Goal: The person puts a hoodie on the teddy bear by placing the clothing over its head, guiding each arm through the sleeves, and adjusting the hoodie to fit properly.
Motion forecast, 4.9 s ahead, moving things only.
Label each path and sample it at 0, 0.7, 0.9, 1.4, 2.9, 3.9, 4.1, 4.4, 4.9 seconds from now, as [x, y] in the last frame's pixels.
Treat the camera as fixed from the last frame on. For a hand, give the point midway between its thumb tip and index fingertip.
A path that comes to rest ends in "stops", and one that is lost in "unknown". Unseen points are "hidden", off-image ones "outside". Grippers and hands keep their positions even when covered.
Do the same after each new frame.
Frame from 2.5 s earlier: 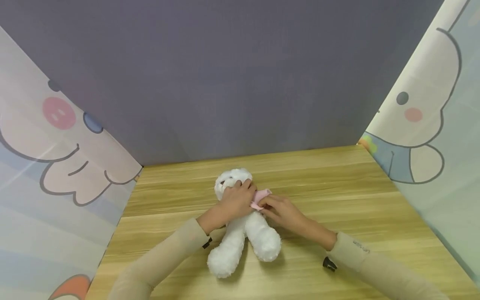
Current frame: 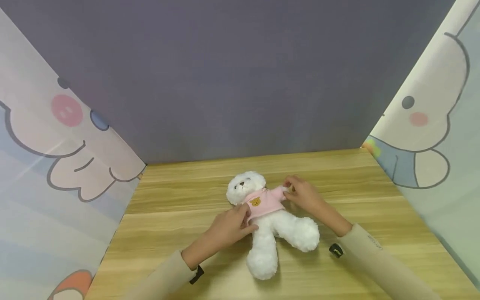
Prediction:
white teddy bear: [266, 217] [261, 190] [264, 190] [262, 186] [263, 187] [268, 190] [271, 181] [269, 184] [267, 186]
small pink hoodie: [263, 203] [260, 181] [262, 181] [260, 177] [261, 178] [267, 181] [269, 174] [267, 177] [266, 178]
left hand: [254, 227] [254, 197] [256, 195] [249, 177] [254, 197] [249, 195] [246, 175] [253, 181] [251, 179]
right hand: [285, 193] [272, 191] [277, 193] [271, 171] [270, 188] [283, 195] unknown

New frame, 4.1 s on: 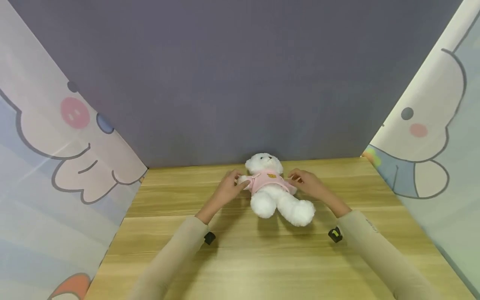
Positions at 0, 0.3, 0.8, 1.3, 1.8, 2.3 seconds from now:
white teddy bear: [272, 187] [270, 191] [268, 193] [267, 190] [265, 193] [261, 194]
left hand: [248, 182] [255, 187] [253, 185] [243, 185] [256, 184] [259, 188]

